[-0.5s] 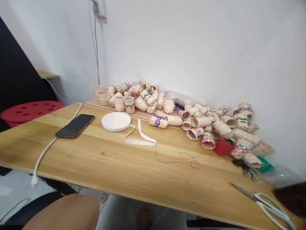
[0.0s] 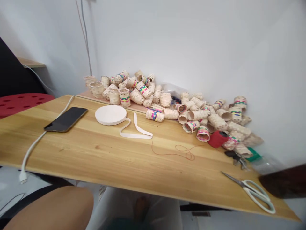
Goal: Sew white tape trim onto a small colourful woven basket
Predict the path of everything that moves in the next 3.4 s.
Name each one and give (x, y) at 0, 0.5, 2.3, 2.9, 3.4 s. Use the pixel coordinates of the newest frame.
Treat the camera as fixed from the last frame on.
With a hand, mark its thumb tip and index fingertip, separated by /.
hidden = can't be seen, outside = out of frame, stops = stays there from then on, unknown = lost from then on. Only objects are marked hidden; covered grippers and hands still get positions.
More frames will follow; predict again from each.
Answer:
thin red thread: (183, 153) (183, 153) (163, 135) hidden hidden

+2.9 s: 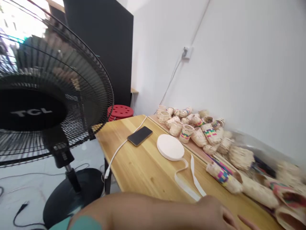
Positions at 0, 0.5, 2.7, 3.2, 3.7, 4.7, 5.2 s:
thin red thread: hidden hidden hidden hidden (245, 190) (275, 199) (295, 206)
small sewing needle: hidden hidden (237, 202) (232, 196) (233, 188) outside outside
left hand: outside (255, 229)/(236, 228) (241, 199)/(227, 202) (239, 198)/(225, 200) (237, 190)/(228, 192) outside outside

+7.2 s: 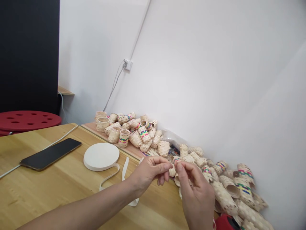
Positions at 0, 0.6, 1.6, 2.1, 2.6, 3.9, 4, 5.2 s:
left hand: (173, 164)/(171, 171) (173, 171)/(172, 174) (172, 164)/(167, 167) (171, 162)/(165, 168) (171, 163)/(168, 170) (172, 166)/(168, 175) (172, 166)/(168, 175) (170, 162)/(170, 166)
right hand: (178, 166)/(175, 167) (174, 165)/(170, 174) (179, 164)/(174, 169) unknown

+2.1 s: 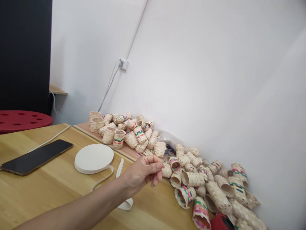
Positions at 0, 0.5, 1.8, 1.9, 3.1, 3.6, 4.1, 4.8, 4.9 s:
thin red thread: hidden hidden (167, 167) (167, 167) hidden hidden (176, 170) (168, 166) (168, 166)
left hand: (165, 163)/(160, 170) (165, 164)/(162, 171) (166, 167)/(162, 177) (166, 167)/(163, 177) (165, 163)/(165, 168) (163, 162)/(164, 166) (165, 164)/(164, 170) (166, 167)/(164, 173) (166, 167)/(163, 173)

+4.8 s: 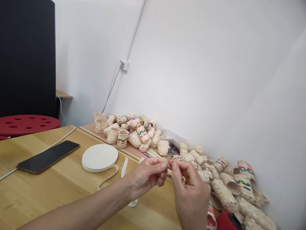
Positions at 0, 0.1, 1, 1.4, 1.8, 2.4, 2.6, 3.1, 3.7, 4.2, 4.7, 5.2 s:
thin red thread: (171, 164) (171, 163) (170, 163) (170, 163) (170, 162) (170, 162) (170, 162) (169, 162) (168, 163) (165, 177) (163, 181) (161, 187)
left hand: (168, 164)/(166, 170) (168, 164)/(166, 170) (168, 165)/(164, 171) (168, 165)/(165, 171) (169, 165)/(165, 171) (167, 165)/(166, 171) (168, 165)/(166, 170) (168, 165)/(167, 172) (168, 162)/(168, 163) (167, 164)/(172, 169) (167, 164)/(169, 171) (166, 161)/(169, 167)
right hand: (174, 164)/(171, 167) (175, 164)/(170, 167) (173, 162)/(170, 165) (173, 164)/(171, 166) (173, 163)/(170, 164) (173, 163)/(170, 163) (172, 163)/(169, 163) (172, 164)/(168, 164) (170, 161)/(162, 165) (167, 166)/(158, 167) (167, 166)/(157, 168) (168, 166)/(161, 171)

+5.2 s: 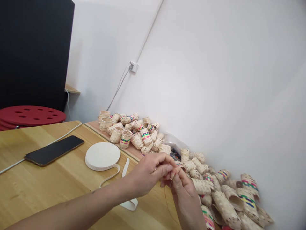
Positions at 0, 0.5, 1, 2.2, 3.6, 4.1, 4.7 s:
thin red thread: (166, 195) (167, 194) (166, 198) (176, 188) (189, 177) (177, 170) (176, 171)
small sewing needle: hidden hidden hidden (172, 166) (175, 169) (176, 172) (175, 172)
left hand: (173, 168)/(175, 174) (172, 171)/(174, 178) (171, 168)/(171, 174) (173, 166)/(169, 167) (176, 170)/(172, 174) (177, 173)/(175, 176) (177, 174)/(174, 176)

